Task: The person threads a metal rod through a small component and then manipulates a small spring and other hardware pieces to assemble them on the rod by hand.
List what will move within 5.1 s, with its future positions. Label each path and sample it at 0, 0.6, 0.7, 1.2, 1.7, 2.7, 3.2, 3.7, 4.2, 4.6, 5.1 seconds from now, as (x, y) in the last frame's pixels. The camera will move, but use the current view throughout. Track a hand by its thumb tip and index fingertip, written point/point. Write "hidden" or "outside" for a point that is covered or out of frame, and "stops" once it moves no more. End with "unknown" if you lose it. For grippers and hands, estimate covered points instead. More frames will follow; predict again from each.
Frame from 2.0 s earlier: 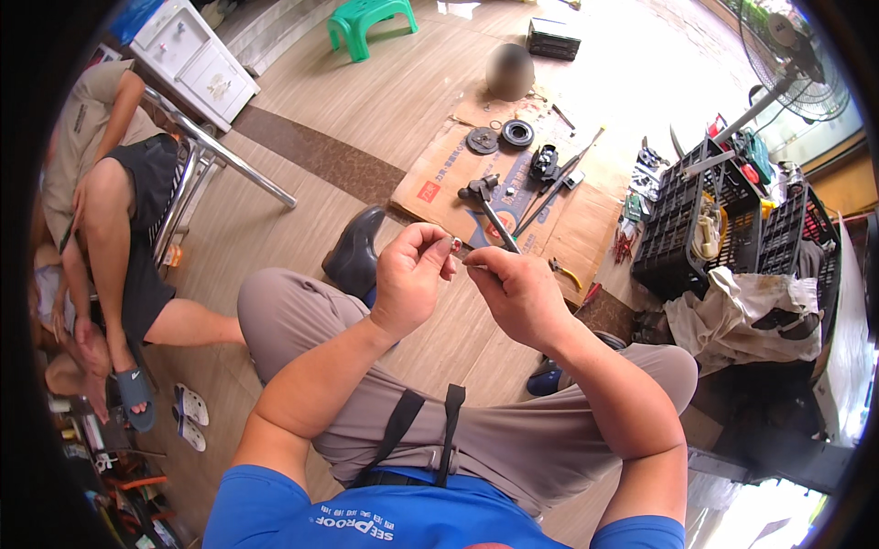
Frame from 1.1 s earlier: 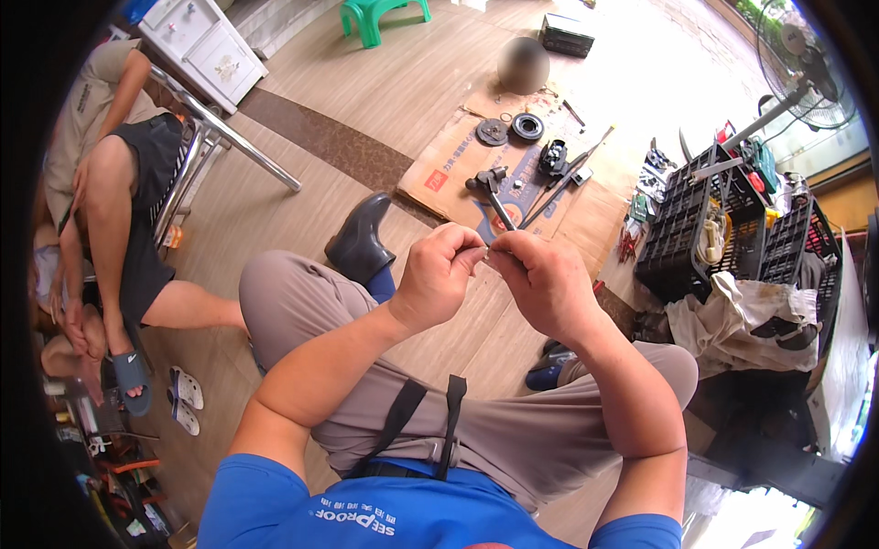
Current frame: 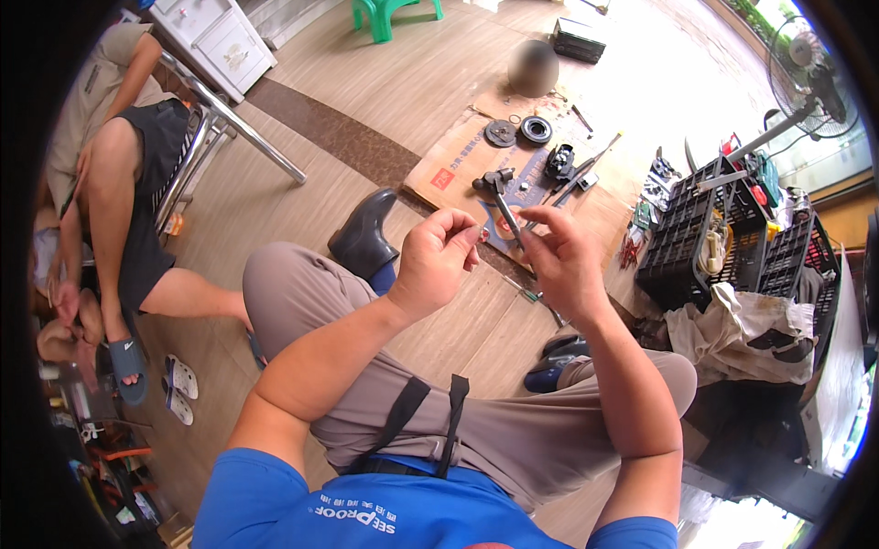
small red and metal component: (482, 235) (487, 243) (491, 247) (503, 256) (487, 235) (494, 241) (491, 240) (495, 244) (497, 251) (506, 256) (489, 239)
thin wire-like metal rod: (525, 233) hidden hidden hidden (490, 250) (509, 244) (495, 244) (501, 251) (508, 258) (513, 263) (493, 257)
left hand: (475, 228)/(478, 232) (479, 235)/(481, 240) (483, 239)/(485, 244) (496, 255)/(499, 258) (478, 230)/(482, 237) (486, 237)/(489, 241) (484, 233)/(486, 240) (488, 238)/(489, 242) (492, 248)/(493, 250) (497, 253)/(497, 256) (482, 233)/(485, 238)
right hand: (521, 237)/(520, 222) (495, 258)/(499, 254) (499, 257)/(503, 254) (513, 244)/(515, 243) (502, 262)/(502, 254) (512, 246)/(514, 252) (496, 249)/(490, 231) (500, 258)/(504, 253) (503, 255)/(509, 253) (512, 245)/(516, 241) (497, 264)/(500, 257)

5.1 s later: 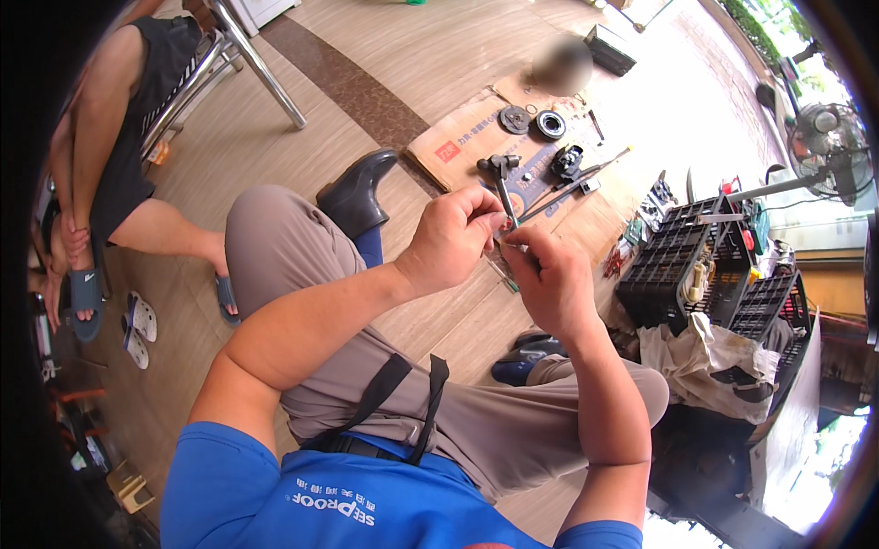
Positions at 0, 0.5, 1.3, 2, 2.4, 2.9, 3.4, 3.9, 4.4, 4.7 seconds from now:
small red and metal component: (507, 224) (517, 247) (500, 207) (506, 217) (511, 231) (514, 237) (515, 250) (511, 224) (510, 233) (518, 245)
thin wire-like metal rod: (508, 243) (512, 240) (517, 236) (511, 228) (517, 232) (523, 237) (522, 232) (520, 228) (522, 245) (523, 255)
left hand: (501, 216)/(502, 222) (510, 243)/(510, 242) (494, 199)/(496, 207) (501, 210)/(501, 217) (507, 229)/(508, 233) (509, 232)/(510, 236) (510, 247)/(510, 248) (504, 213)/(505, 221) (505, 231)/(506, 235) (511, 240)/(511, 241)
right hand: (511, 251)/(515, 245) (521, 235)/(527, 232) (523, 244)/(522, 248) (513, 236)/(512, 234) (518, 236)/(523, 233) (528, 232)/(531, 230) (524, 233)/(529, 230) (523, 233)/(526, 229) (516, 241)/(520, 236) (527, 229)/(531, 226)

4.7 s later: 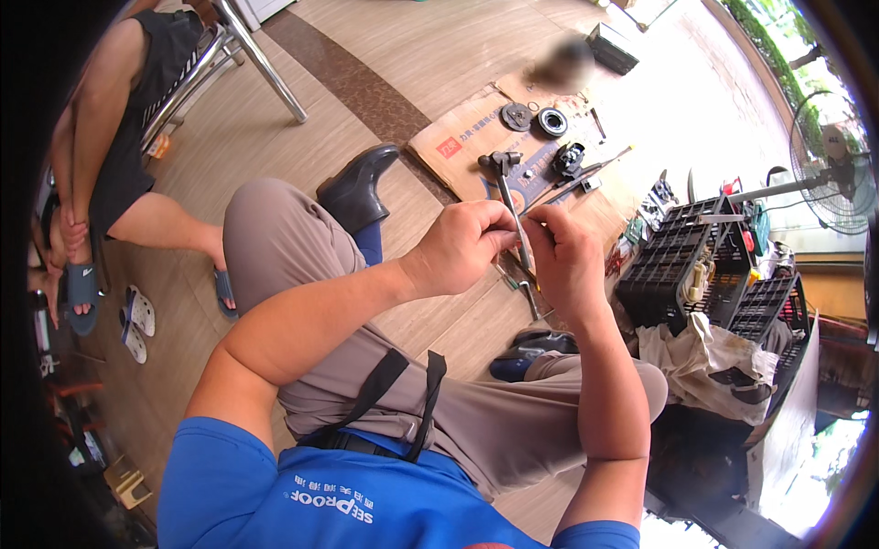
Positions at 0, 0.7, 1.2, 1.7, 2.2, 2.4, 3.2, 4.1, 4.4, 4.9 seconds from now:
small red and metal component: (519, 242) (518, 240) (514, 232) (515, 230) (512, 231) (513, 233) (518, 245) (515, 244) (515, 230) (511, 221)
thin wire-like metal rod: (523, 251) (523, 247) (519, 249) (520, 247) (521, 249) (522, 249) (523, 252) (520, 252) (522, 230) (518, 231)
left hand: (512, 236)/(512, 238) (510, 235)/(512, 238) (507, 225)/(505, 228) (505, 220)/(502, 222) (505, 221)/(502, 226) (505, 225)/(503, 226) (508, 238)/(508, 238) (512, 235)/(514, 241) (509, 224)/(508, 229) (502, 213)/(502, 216)
right hand: (528, 225)/(532, 223) (528, 225)/(531, 225) (539, 234)/(535, 203) (525, 240)/(526, 236) (520, 242)/(524, 239) (518, 245)/(523, 241) (526, 233)/(528, 233) (523, 229)/(524, 229) (529, 233)/(532, 229) (522, 241)/(527, 237)

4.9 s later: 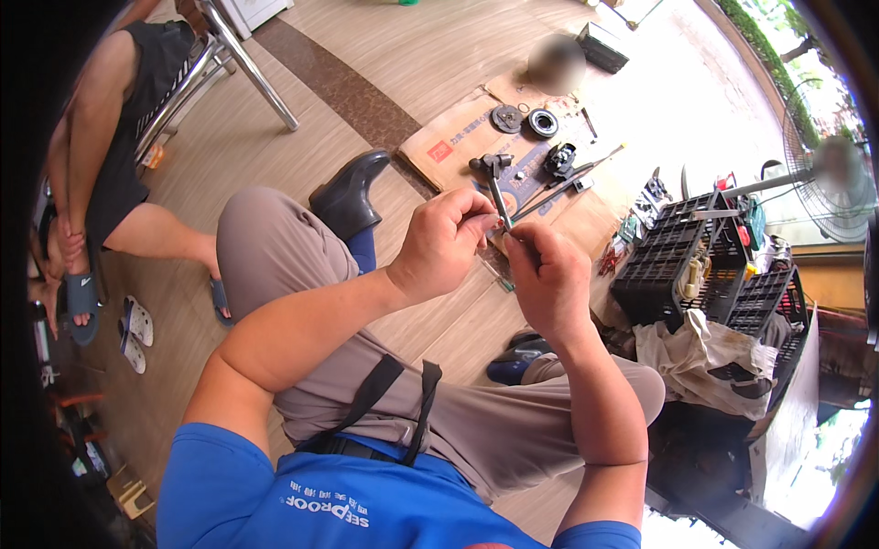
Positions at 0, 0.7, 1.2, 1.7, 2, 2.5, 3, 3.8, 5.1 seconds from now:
small red and metal component: (500, 224) (511, 240) (512, 248) (505, 232) (493, 212) (498, 226) (508, 249) (488, 210) (505, 237)
left hand: (491, 216)/(491, 219) (499, 236)/(500, 233) (503, 244)/(501, 242) (498, 222)/(500, 228) (484, 202)/(488, 209) (494, 218)/(495, 224) (502, 241)/(502, 244) (481, 199)/(484, 206) (497, 232)/(496, 236)
right hand: (511, 243)/(516, 239) (521, 236)/(524, 233) (519, 232)/(524, 229) (522, 227)/(526, 226) (508, 241)/(512, 237) (505, 246)/(509, 240) (514, 234)/(519, 234) (518, 244)/(520, 234) (514, 242)/(516, 238)

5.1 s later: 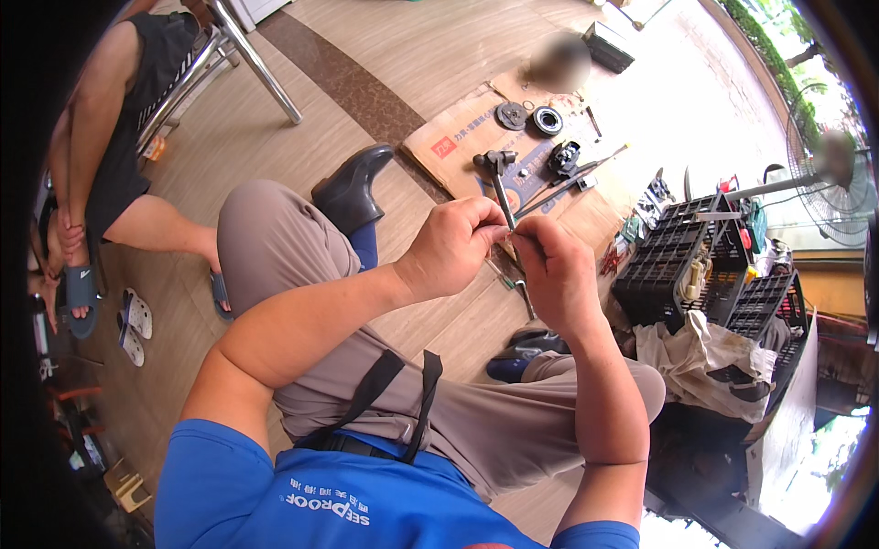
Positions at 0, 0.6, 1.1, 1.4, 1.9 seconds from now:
small red and metal component: (510, 233) (512, 233) (500, 216) (501, 220) (512, 243)
thin wire-like metal rod: hidden (519, 242) (499, 233) (501, 235) hidden
left hand: (501, 229)/(500, 232) (505, 227)/(506, 230) (493, 204)/(495, 213) (496, 208)/(497, 216) (505, 236)/(503, 237)

